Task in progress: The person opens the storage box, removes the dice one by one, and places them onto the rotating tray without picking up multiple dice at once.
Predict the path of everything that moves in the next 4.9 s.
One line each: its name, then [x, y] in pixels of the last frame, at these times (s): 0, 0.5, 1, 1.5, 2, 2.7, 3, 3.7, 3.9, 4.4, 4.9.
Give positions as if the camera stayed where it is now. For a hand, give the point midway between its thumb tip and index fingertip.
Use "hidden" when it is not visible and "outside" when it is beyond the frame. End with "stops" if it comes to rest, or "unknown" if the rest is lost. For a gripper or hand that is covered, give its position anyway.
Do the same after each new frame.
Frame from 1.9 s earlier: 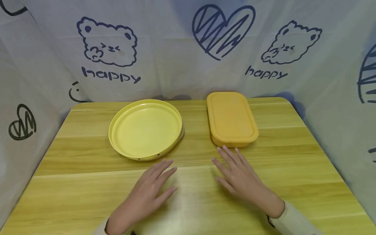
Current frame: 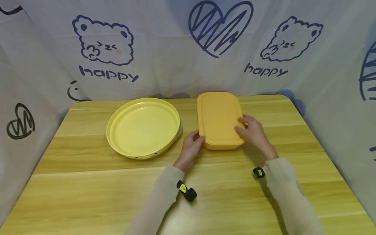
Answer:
orange storage box: [220, 125] [211, 129] stops
orange box lid: [220, 118] [211, 121] [211, 121] [211, 121] [210, 121] [211, 119] [211, 117] [216, 111] [217, 108] [246, 97] [256, 111]
left hand: [201, 132] [191, 136] [192, 136] [190, 134] [188, 135] [190, 136] stops
right hand: [233, 123] [224, 127] [198, 142] [194, 144] [193, 142] [194, 139] [196, 137] [207, 123] [213, 120] [263, 100] [281, 114]

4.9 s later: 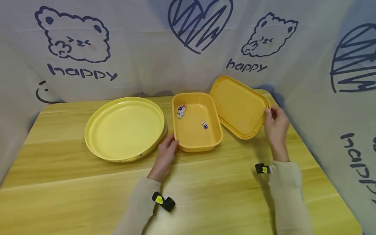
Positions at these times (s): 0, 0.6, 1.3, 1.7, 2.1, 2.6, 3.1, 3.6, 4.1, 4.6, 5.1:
orange box lid: [240, 107] [243, 112] [240, 121] stops
right hand: [263, 109] [265, 121] [258, 133] [261, 132] [262, 131] [262, 130] [250, 118] [218, 102] [196, 95] [178, 106] [178, 115]

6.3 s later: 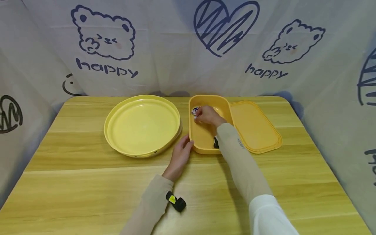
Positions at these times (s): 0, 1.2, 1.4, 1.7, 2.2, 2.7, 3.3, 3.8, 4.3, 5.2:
white die: [196, 117] [192, 106] [186, 104] [174, 105] [160, 111] [162, 114] [164, 115] [163, 128] stops
right hand: [194, 119] [190, 109] [185, 107] [173, 107] [160, 113] [161, 116] [163, 118] [164, 118] [176, 107] [197, 105]

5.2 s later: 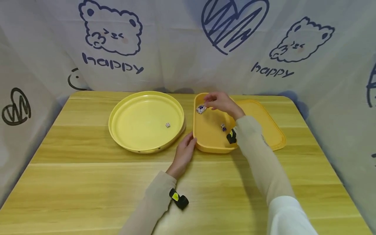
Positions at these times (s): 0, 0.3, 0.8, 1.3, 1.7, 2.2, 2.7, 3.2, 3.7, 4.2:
red die: hidden hidden hidden [205, 106] [205, 105] [206, 105] [205, 104] [204, 101] [201, 96] [187, 95]
right hand: [202, 103] [200, 104] [200, 109] [203, 107] [203, 106] [204, 107] [203, 106] [201, 102] [198, 97] [185, 96]

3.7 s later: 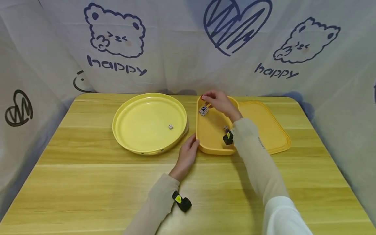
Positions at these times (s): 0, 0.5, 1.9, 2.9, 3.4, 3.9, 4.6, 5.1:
red die: [203, 97] [190, 96] [172, 115] [167, 124] stops
right hand: [200, 98] [188, 97] [171, 115] [181, 104] [200, 101] [209, 105] [204, 107] [206, 110]

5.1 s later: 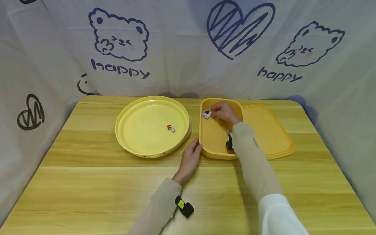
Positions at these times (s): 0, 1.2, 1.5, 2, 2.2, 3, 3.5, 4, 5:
white die: [210, 113] [211, 111] [210, 107] [203, 105] [199, 105] [177, 118] [168, 121] [163, 138] [163, 138]
right hand: [209, 113] [208, 114] [206, 109] [200, 106] [196, 107] [176, 120] [166, 123] [167, 126] [200, 100]

